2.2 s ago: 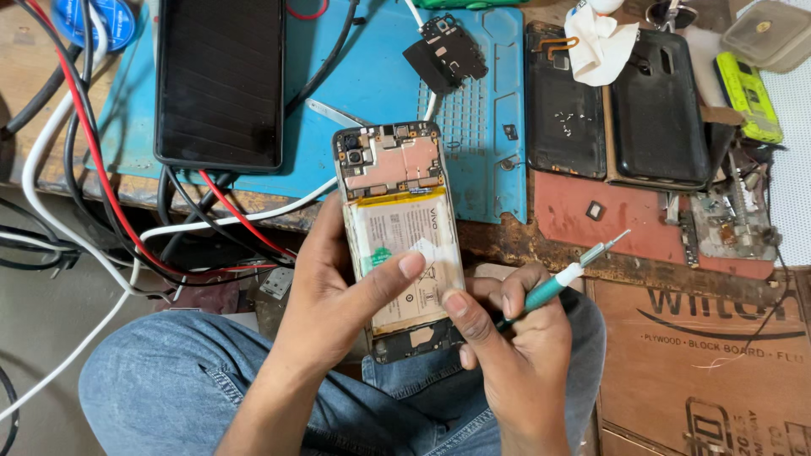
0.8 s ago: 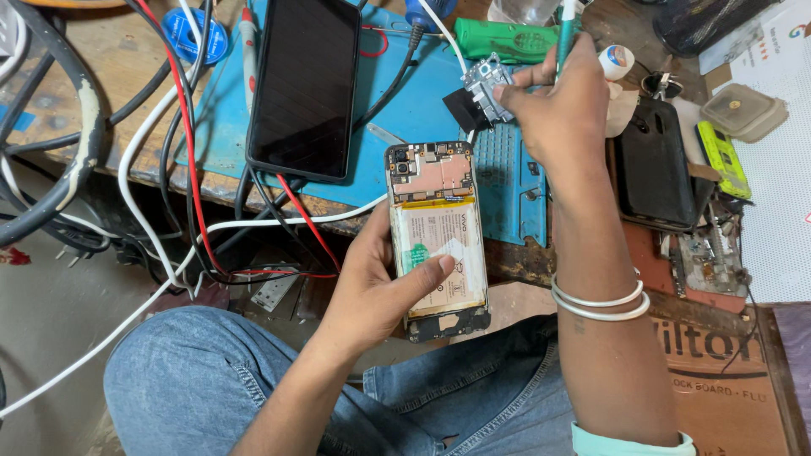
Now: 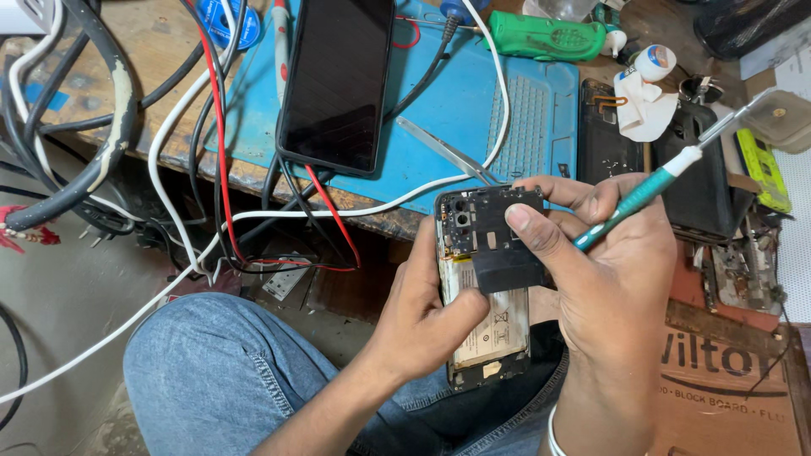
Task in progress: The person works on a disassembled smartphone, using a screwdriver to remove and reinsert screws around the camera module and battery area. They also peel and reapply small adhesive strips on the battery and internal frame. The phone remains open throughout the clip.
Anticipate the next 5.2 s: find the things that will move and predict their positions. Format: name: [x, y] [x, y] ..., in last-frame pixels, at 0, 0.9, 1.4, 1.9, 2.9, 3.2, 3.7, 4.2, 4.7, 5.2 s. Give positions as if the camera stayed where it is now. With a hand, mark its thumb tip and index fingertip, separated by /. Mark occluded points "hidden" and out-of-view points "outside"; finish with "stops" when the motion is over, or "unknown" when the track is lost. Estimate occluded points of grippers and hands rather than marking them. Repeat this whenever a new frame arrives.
opened smartphone with exposed battery: [484, 289] [483, 296] [486, 303] [460, 266] [480, 281] [479, 282] [481, 280] [480, 284] [477, 285] [484, 303]
teal precision screwdriver: [653, 186] [651, 210] [638, 210] [696, 285] [714, 247] [682, 216] [675, 216] [742, 177] [736, 151] [738, 213]
black motherboard cover plate: [501, 236] [488, 253] [488, 254] [439, 216] [470, 226] [468, 227] [471, 224] [471, 228] [469, 226] [484, 237]
left hand: [477, 290]/[475, 223] [451, 249]/[477, 227] [481, 262]/[489, 234] [426, 224]/[432, 202] [459, 236]/[462, 212] [459, 236]/[460, 211] [462, 234]/[464, 213] [462, 236]/[464, 212] [460, 235]/[464, 215] [469, 240]/[480, 224]
right hand: [521, 212]/[591, 196] [516, 230]/[596, 227] [533, 240]/[580, 239] [692, 288]/[654, 281] [659, 256]/outside [619, 222]/[771, 220] [618, 239]/[757, 228] [685, 177]/[724, 162] [679, 164]/[718, 142] [669, 250]/[683, 235]

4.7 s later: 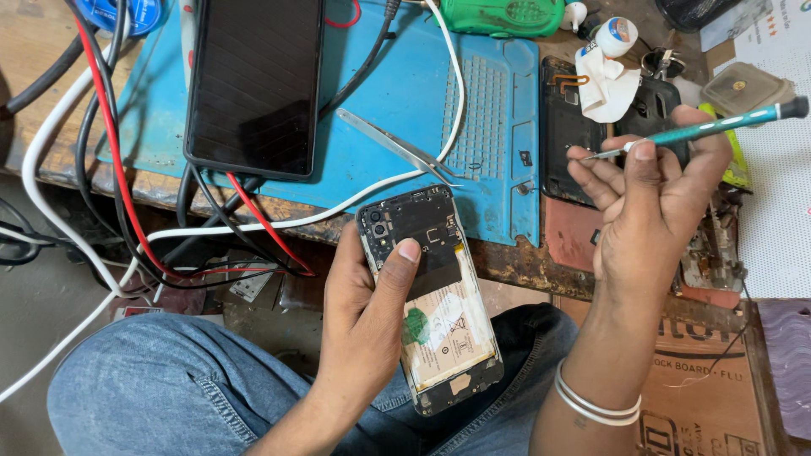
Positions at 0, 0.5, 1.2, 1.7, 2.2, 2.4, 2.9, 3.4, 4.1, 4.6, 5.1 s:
opened smartphone with exposed battery: [430, 299] [439, 320] [446, 330] [438, 317] [412, 291] [403, 273] [432, 282] [505, 297] [459, 227] [457, 207] [457, 207]
teal precision screwdriver: [699, 130] [708, 208] [690, 194] [636, 213] [501, 161] [450, 102] [479, 101] stops
black motherboard cover plate: [417, 234] [436, 246] [489, 189] [439, 91] stops
left hand: [406, 246]/[412, 220] [416, 253]/[430, 229] [404, 254]/[451, 248] [428, 282]/[432, 236] [382, 287]/[376, 199] [396, 300]/[373, 194] [441, 303]/[397, 204] [386, 261]/[383, 247] [405, 146]/[406, 126] [466, 284]/[426, 310] [480, 280]/[453, 284]
right hand: [641, 146]/[680, 120] [632, 250]/[646, 232] [531, 192]/[608, 211] [510, 222]/[560, 226] [508, 188]/[531, 145] [493, 138]/[519, 108] [435, 395]/[528, 296] [539, 379]/[637, 300] [482, 292]/[560, 234] [487, 368]/[495, 350] [404, 305]/[405, 292]

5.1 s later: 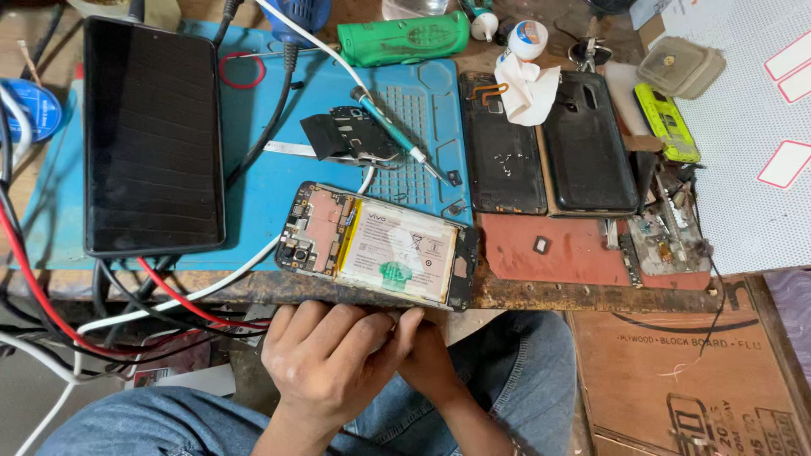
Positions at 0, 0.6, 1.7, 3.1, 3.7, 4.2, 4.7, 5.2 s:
small folded white adhesive piece: hidden hidden hidden [463, 344] [449, 347] [454, 364] [450, 363] [454, 372]
left hand: [414, 314]/[383, 325] [411, 315]/[389, 323] [385, 347]/[376, 342] [445, 369]/[447, 346] [437, 362]/[438, 349] [435, 382]/[443, 361] [436, 376]/[438, 360] [431, 380]/[443, 354]
right hand: [381, 338]/[381, 324] [380, 334]/[383, 320] [500, 331]/[498, 278] [477, 352]/[485, 328] [459, 368]/[462, 351] [464, 376]/[466, 350] [455, 377]/[455, 351] [466, 376]/[457, 356]

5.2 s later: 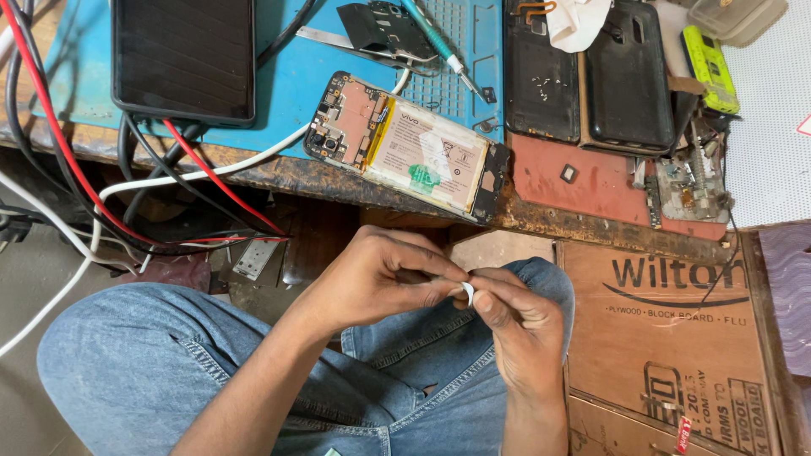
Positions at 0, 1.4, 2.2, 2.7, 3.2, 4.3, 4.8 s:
left hand: [447, 293]/[462, 271] [449, 306]/[461, 289] [448, 309]/[459, 291] [451, 302]/[451, 290] [457, 300]/[464, 277] [467, 288]/[468, 276] [462, 304]/[475, 281]
right hand: [478, 299]/[470, 282] [480, 309]/[478, 293] [478, 309]/[480, 294] [474, 301]/[474, 291] [481, 293]/[485, 281] [487, 302]/[489, 284] [478, 300]/[491, 280]

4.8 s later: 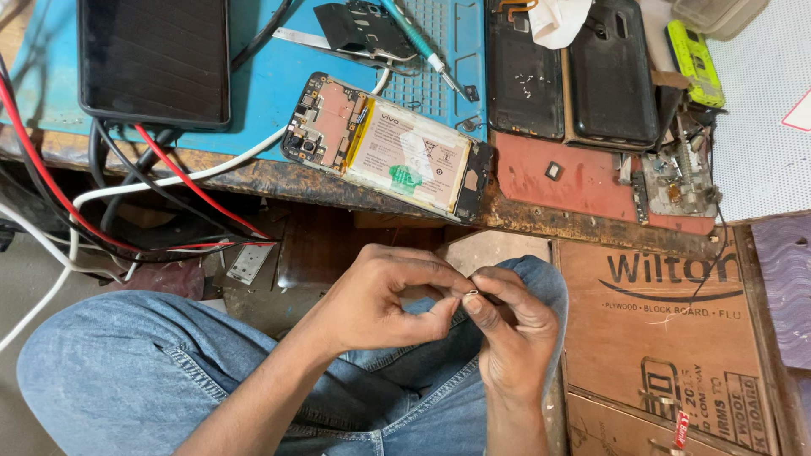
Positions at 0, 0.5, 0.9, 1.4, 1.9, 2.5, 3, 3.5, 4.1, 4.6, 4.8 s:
small folded white adhesive piece: [471, 293] [479, 287] [465, 290] [459, 291] [456, 293] [463, 295] [461, 284] [459, 280] [458, 286] [460, 295] [461, 287]
left hand: [449, 309]/[463, 285] [452, 305]/[455, 280] [452, 320]/[468, 277] [442, 306]/[452, 286] [447, 305]/[446, 290] [447, 301]/[448, 288] [444, 292]/[449, 274] [444, 292]/[442, 282] [446, 304]/[445, 287] [446, 311]/[440, 297] [447, 306]/[443, 291]

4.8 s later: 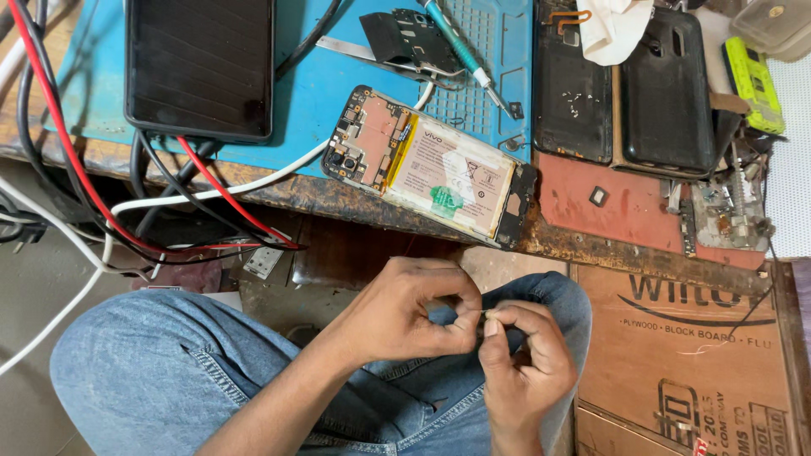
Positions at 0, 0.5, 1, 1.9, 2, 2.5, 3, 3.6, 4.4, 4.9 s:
small folded white adhesive piece: [484, 313] [485, 321] [385, 126] [376, 125] stops
translucent white tape strip: [457, 176] [457, 176] [457, 176] [457, 176] [457, 176] [457, 176] [456, 173] [446, 172] [439, 172] [514, 142]
left hand: [469, 331]/[466, 316] [470, 335]/[470, 317] [382, 217]/[369, 191] [386, 221]/[369, 188] [386, 222]/[369, 188] [394, 225]/[388, 190] [428, 234]/[422, 198] [427, 232]/[420, 196] [423, 223]/[420, 182] [423, 230]/[413, 189]
right hand: [490, 320]/[497, 309] [500, 324]/[502, 316] [415, 115]/[423, 105] [405, 122]/[413, 106] [408, 119]/[415, 104] [488, 155]/[487, 66] [462, 174]/[448, 73] [454, 163]/[393, 56] [449, 172]/[386, 70] [550, 149]/[584, 32]

